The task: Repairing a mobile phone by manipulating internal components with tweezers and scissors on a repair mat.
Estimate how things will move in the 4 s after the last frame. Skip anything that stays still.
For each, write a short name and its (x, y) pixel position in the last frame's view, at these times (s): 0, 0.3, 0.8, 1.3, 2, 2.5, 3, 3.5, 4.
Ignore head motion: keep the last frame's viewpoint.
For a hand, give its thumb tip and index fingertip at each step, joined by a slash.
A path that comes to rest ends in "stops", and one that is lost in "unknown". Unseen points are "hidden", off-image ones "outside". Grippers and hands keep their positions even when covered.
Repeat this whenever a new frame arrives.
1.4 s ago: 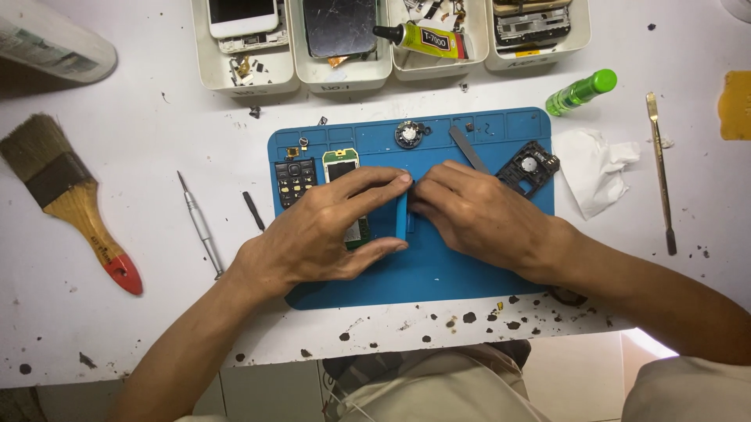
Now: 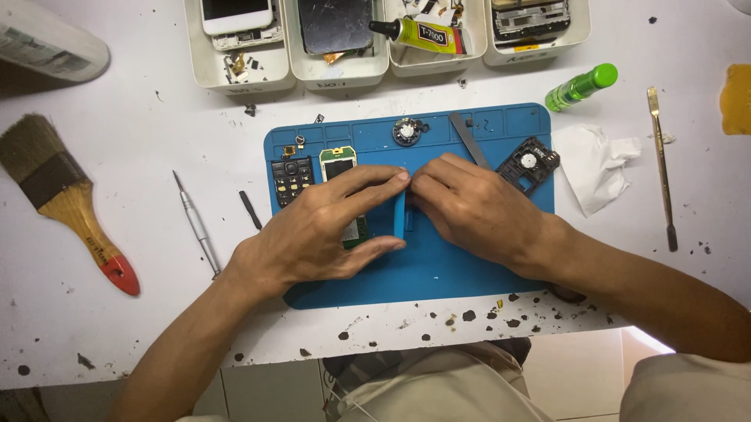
blue plastic phone casing: (400, 213) (401, 214) (400, 214) (401, 214) (390, 210) (392, 216) (394, 217) (396, 218) (366, 194)
small white tissue wad: hidden hidden hidden hidden (460, 140) (467, 158) hidden hidden hidden
left hand: (402, 247)/(406, 179) (403, 247)/(407, 179) (402, 248)/(406, 180) (403, 247)/(407, 179) (390, 245)/(399, 179) (393, 251)/(403, 183) (397, 255)/(407, 187) (399, 255)/(408, 187) (369, 231)/(364, 159)
right hand: (412, 193)/(409, 187) (413, 192)/(409, 188) (415, 191)/(411, 188) (412, 201)/(407, 195) (467, 147)/(441, 121) (468, 157)/(464, 160) (477, 136)/(456, 157) (474, 152)/(462, 152) (424, 223)/(404, 218)

